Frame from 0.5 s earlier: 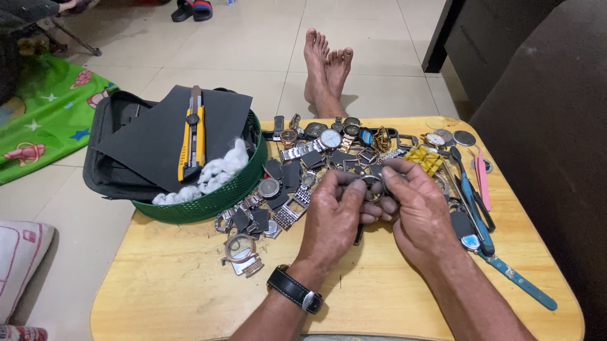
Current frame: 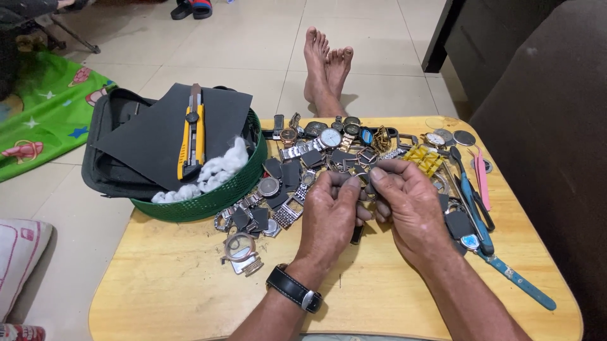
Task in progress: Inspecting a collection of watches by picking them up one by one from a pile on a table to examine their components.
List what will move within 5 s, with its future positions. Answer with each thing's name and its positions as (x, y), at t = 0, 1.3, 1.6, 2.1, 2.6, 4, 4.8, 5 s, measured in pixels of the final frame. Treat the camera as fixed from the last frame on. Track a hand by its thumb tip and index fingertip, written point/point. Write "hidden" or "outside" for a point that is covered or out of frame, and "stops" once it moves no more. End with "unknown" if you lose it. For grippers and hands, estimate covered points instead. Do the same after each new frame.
round metal watch case: (366, 189) (377, 198) (363, 186) (362, 187) (361, 184) (359, 185) (361, 187) (366, 189)
left hand: (351, 181)/(354, 183) (364, 190)/(369, 183) (350, 183)/(352, 178) (347, 181)/(348, 180) (345, 180)/(351, 176) (345, 176)/(348, 178) (346, 181)/(353, 182) (348, 182)/(357, 180)

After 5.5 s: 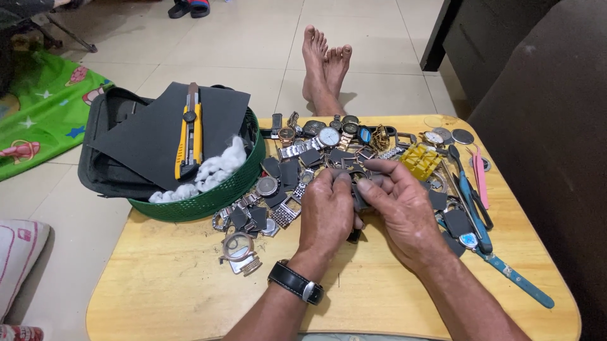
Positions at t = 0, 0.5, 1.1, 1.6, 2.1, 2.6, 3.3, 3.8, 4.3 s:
small dark sandpaper piece: (360, 195) (372, 178) (360, 180) (366, 176) (362, 179) (362, 178) (362, 179) (368, 180) (370, 181)
left hand: (341, 179)/(351, 181) (355, 187)/(362, 190) (347, 183)/(356, 184) (356, 188)/(366, 190) (354, 186)/(366, 190) (354, 187)/(365, 189) (355, 185)/(365, 187) (353, 188)/(363, 190) (349, 185)/(357, 184)
right hand: (361, 180)/(367, 165) (379, 167)/(378, 165) (367, 174)/(372, 167) (378, 164)/(378, 164) (371, 172)/(370, 170) (375, 171)/(372, 168) (376, 172)/(372, 171) (378, 175)/(378, 166) (381, 172)/(384, 168)

